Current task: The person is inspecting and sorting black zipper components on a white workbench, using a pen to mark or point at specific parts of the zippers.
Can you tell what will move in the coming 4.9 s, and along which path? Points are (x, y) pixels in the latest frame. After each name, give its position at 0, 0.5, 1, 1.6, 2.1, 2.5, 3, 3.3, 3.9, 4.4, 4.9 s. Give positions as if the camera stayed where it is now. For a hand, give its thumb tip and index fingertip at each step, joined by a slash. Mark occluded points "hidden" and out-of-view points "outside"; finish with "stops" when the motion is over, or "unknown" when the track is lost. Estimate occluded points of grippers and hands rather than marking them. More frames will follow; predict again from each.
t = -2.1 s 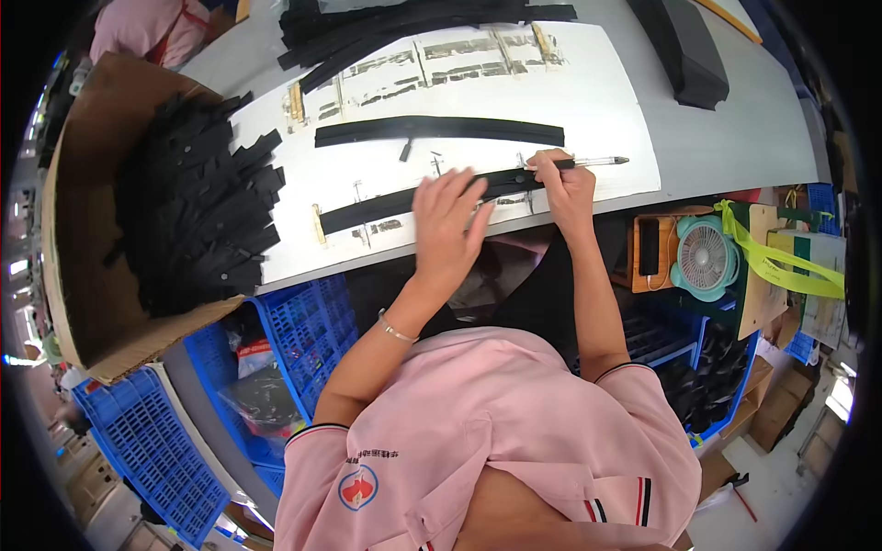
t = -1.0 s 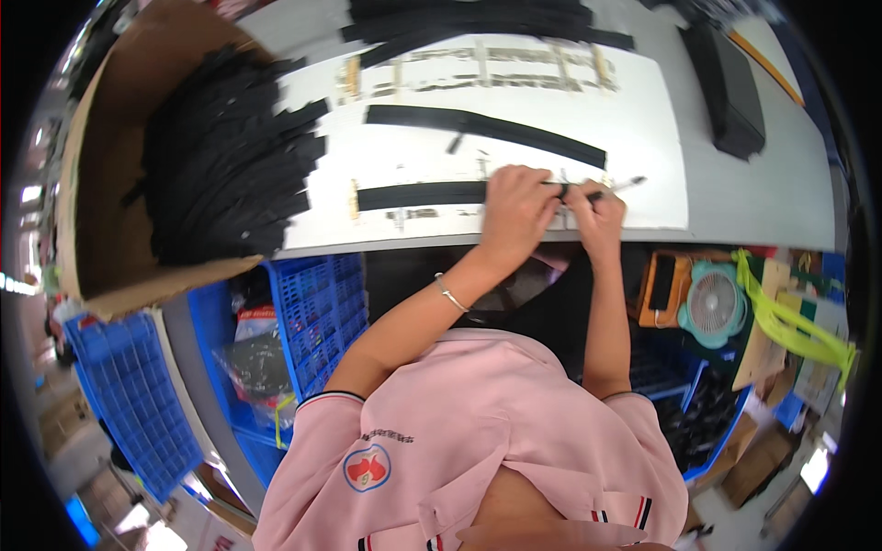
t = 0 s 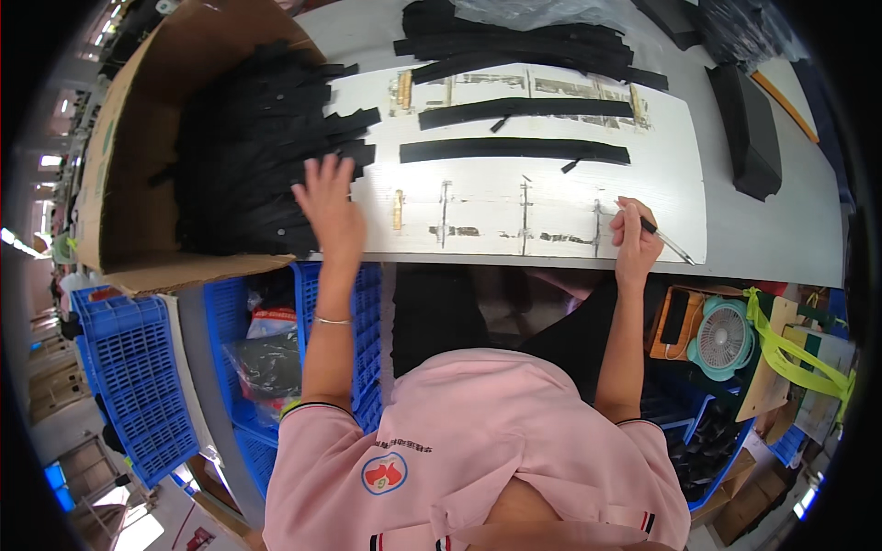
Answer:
pen with black grip: (659, 234) (657, 227) (622, 251) (605, 268) (616, 268) (560, 212) (505, 188) (508, 191) (534, 201) (581, 202) (577, 205)
black zipper: hidden (289, 222) (468, 209) (523, 192) (520, 202) (521, 205) (520, 211) stops
left hand: (341, 202)/(347, 161) (354, 177)/(352, 171) (548, 221)/(553, 215) (491, 238)/(472, 200) (457, 233)/(434, 200) (459, 236)/(437, 201) (465, 240)/(441, 206) (468, 243)/(441, 208) (460, 242)/(437, 208) (487, 244)/(466, 204) (519, 242)/(517, 216)
right hand: (629, 207)/(619, 200) (631, 202)/(621, 197) (612, 216)/(621, 200) (612, 237)/(623, 219) (621, 240)/(624, 221) (515, 199)/(507, 196) (463, 190)/(469, 199) (464, 193)/(471, 200) (487, 202)/(484, 211) (541, 194)/(541, 204) (538, 196)/(537, 202)

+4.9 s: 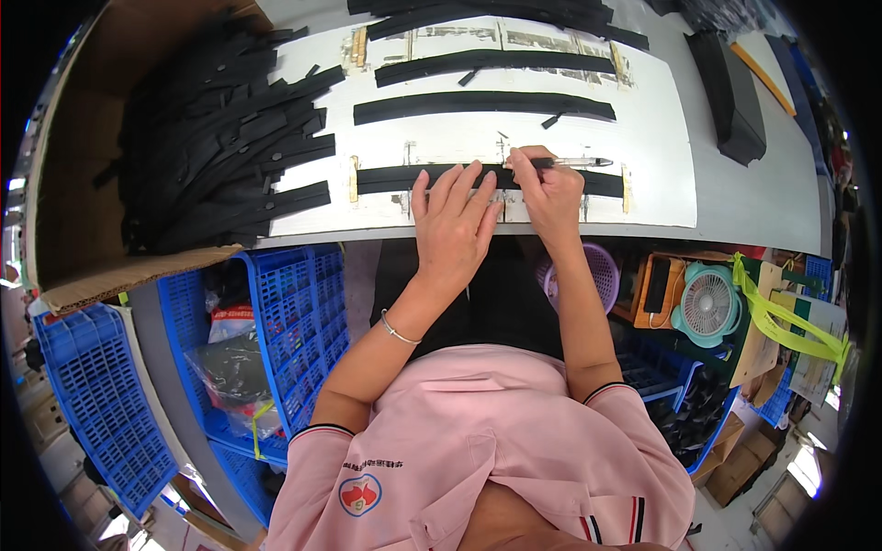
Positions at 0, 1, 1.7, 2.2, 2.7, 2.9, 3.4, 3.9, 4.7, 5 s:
pen with black grip: (558, 163) (637, 175) (629, 179) (638, 182) (654, 187) (653, 193) (616, 191) (576, 256) (560, 186) (485, 153)
black zipper: (489, 176) (491, 176) (487, 180) (486, 179) (490, 140) (490, 142) (486, 116) stops
black zipper: hidden hidden hidden hidden hidden hidden (316, 202) (459, 179) (486, 172) (486, 172)
left hand: (494, 208)/(490, 178) (508, 198)/(505, 175) (566, 190)/(571, 181) (563, 202)/(568, 175) (533, 168)/(531, 135) (358, 213)/(376, 167) (381, 186)/(384, 165) (502, 219)/(493, 169) (416, 214)/(387, 171) unknown
right hand: (513, 153)/(513, 161) (602, 162)/(590, 172) (591, 165)/(585, 173) (603, 174)/(592, 182) (625, 167)/(613, 168) (621, 164)/(610, 153) (597, 156)/(601, 139) (572, 210)/(582, 182) (498, 163)/(487, 150) (429, 154)/(431, 157)

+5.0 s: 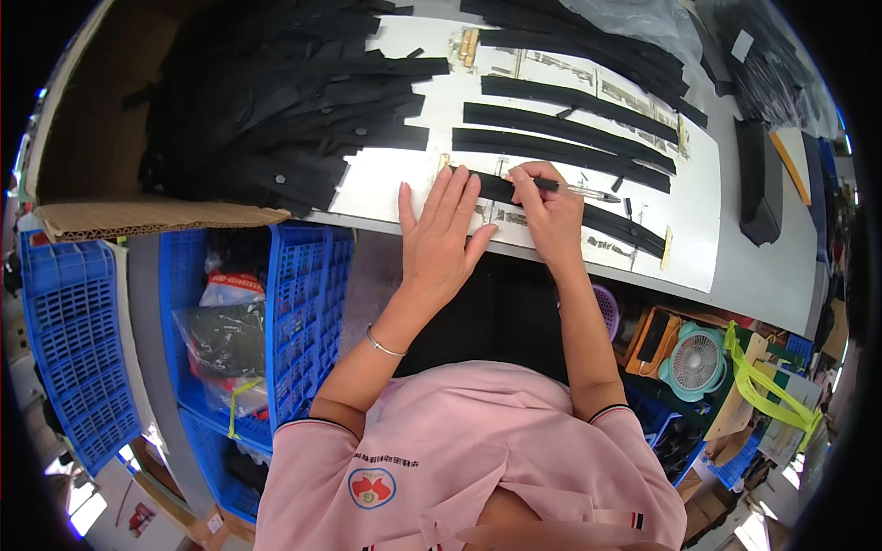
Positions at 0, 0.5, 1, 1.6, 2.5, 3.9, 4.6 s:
pen with black grip: (565, 189) (560, 190) (550, 193) (629, 217) (659, 242) (673, 253) (660, 240)
black zipper: (559, 206) (559, 207) (559, 207) (561, 207) (555, 207) (559, 204) (567, 153)
right hand: (514, 175)/(513, 178) (512, 176)/(510, 178) (502, 194)/(505, 206) (592, 197)/(586, 209) (620, 223)/(608, 230) (642, 238)/(635, 244) (640, 229)/(651, 204)

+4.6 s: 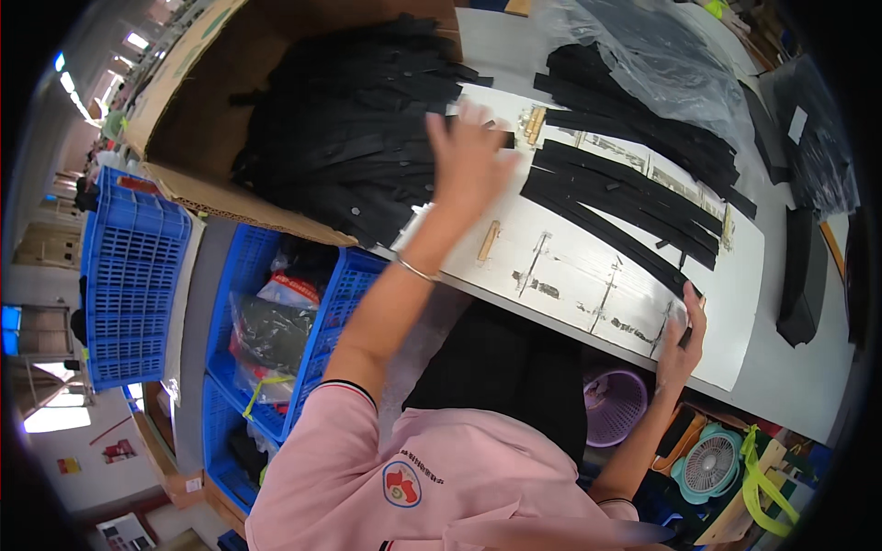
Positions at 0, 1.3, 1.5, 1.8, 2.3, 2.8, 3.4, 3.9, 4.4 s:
pen with black grip: (688, 331) (596, 363) (606, 367) (633, 372) (653, 383) (642, 309) (593, 271) (590, 271) (663, 317)
black zipper: (612, 236) (639, 207) stops
black zipper: hidden (547, 260) (550, 262) (572, 277) (595, 287) stops
left hand: (525, 168)/(512, 136) (575, 294)/(580, 258) (580, 306)/(588, 263) (583, 318)/(593, 271) (526, 300)/(521, 252) (521, 298)/(516, 251) (526, 302)/(519, 255) (527, 302)/(522, 254) (520, 297)/(516, 254)
right hand: (670, 318)/(685, 293) (602, 330)/(632, 310) (611, 333)/(639, 314) (636, 345)/(664, 330) (666, 351)/(686, 338) (601, 278)/(594, 265) (553, 252)/(554, 251) (545, 262)/(545, 268) (628, 286)/(625, 286)

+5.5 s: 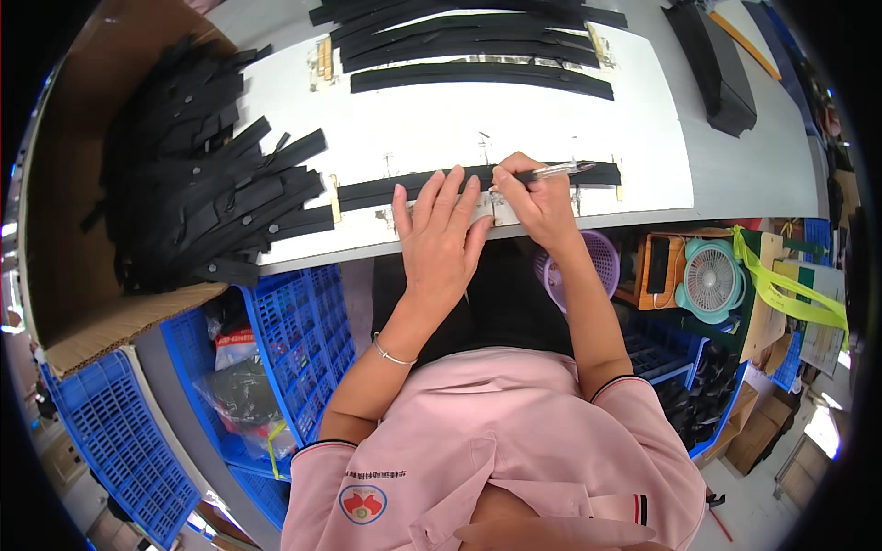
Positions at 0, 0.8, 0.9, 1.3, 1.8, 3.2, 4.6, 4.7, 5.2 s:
pen with black grip: (544, 174) (626, 164) (623, 163) (614, 164) (622, 173) (645, 178) (617, 243) (619, 245) (490, 163)
black zipper: (478, 179) (482, 177) (478, 176) (475, 176) (474, 179) (473, 119) stops
black zipper: hidden hidden hidden hidden hidden (216, 234) (480, 180) (481, 180) (474, 180)
left hand: (485, 222)/(474, 185) (532, 195)/(526, 167) (555, 186)/(552, 164) (557, 182)/(554, 165) (557, 185)/(558, 170) (306, 193)/(304, 180) (424, 238)/(392, 193) (426, 238)/(391, 192) (430, 236)/(385, 189)
right hand: (498, 174)/(500, 182) (588, 151)/(578, 161) (587, 151)/(578, 160) (577, 153)/(573, 162) (584, 169)/(578, 180) (607, 154)/(597, 157) (615, 201)/(619, 181) (619, 199)/(619, 178) (429, 168)/(426, 165)

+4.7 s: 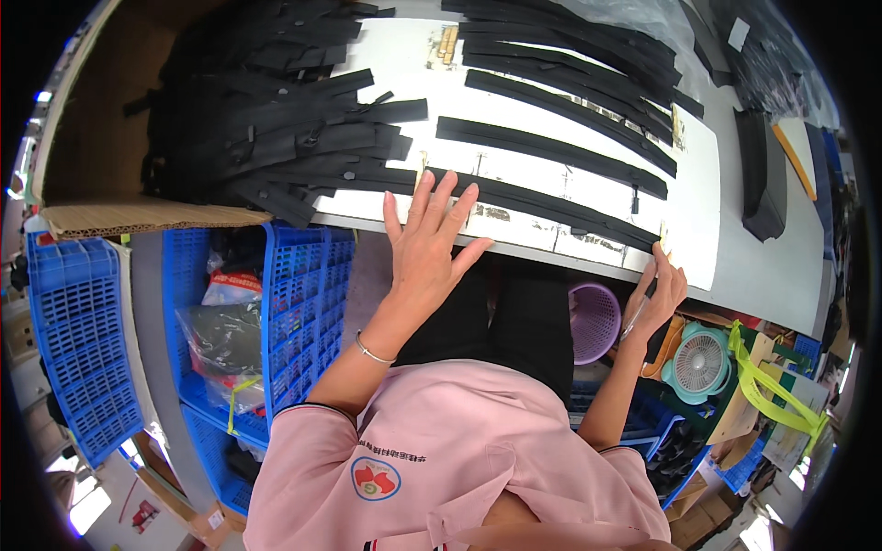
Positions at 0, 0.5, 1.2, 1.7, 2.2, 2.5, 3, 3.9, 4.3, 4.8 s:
pen with black grip: (642, 303) (572, 194) (543, 191) (545, 196) (619, 215) (610, 215) (610, 217) (673, 242) (660, 239) (662, 237)
left hand: (483, 241)/(470, 187) (487, 241)/(465, 183) (488, 243)/(464, 186) (486, 243)/(463, 185) (481, 244)/(474, 194) (510, 254)/(499, 194) (544, 254)/(543, 211) (559, 244)/(562, 214) (608, 237)/(614, 228) (607, 239)/(616, 223)
right hand: (653, 263)/(660, 246) (518, 179)/(513, 176) (491, 180)/(492, 182) (495, 194)/(495, 201) (579, 193)/(573, 199) (572, 194)/(568, 199) (570, 202)/(566, 209) (643, 218)/(631, 230) (633, 219)/(626, 228) (629, 226)/(624, 237)

